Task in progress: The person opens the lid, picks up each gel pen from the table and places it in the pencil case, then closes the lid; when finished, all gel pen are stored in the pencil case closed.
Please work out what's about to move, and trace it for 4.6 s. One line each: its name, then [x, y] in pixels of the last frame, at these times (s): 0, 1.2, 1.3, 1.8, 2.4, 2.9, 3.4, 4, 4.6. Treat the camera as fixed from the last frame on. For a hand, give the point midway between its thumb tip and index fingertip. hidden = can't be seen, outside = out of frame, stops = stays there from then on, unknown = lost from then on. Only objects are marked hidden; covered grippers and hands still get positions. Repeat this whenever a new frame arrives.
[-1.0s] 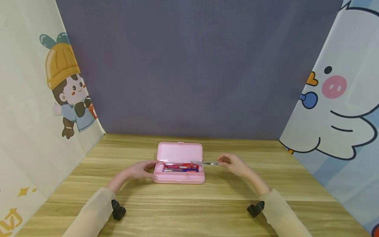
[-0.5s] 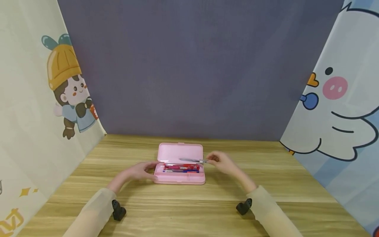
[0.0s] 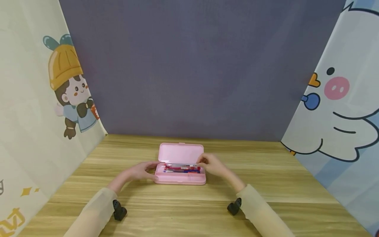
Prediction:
pink plastic pencil case: [181, 174] [181, 174] [181, 174] [181, 174] [180, 174] [180, 173] [180, 173] [181, 173] [191, 169]
right hand: [198, 166] [192, 172] [192, 171] [194, 163] [199, 150] [205, 147] [203, 162] [202, 173] [210, 168]

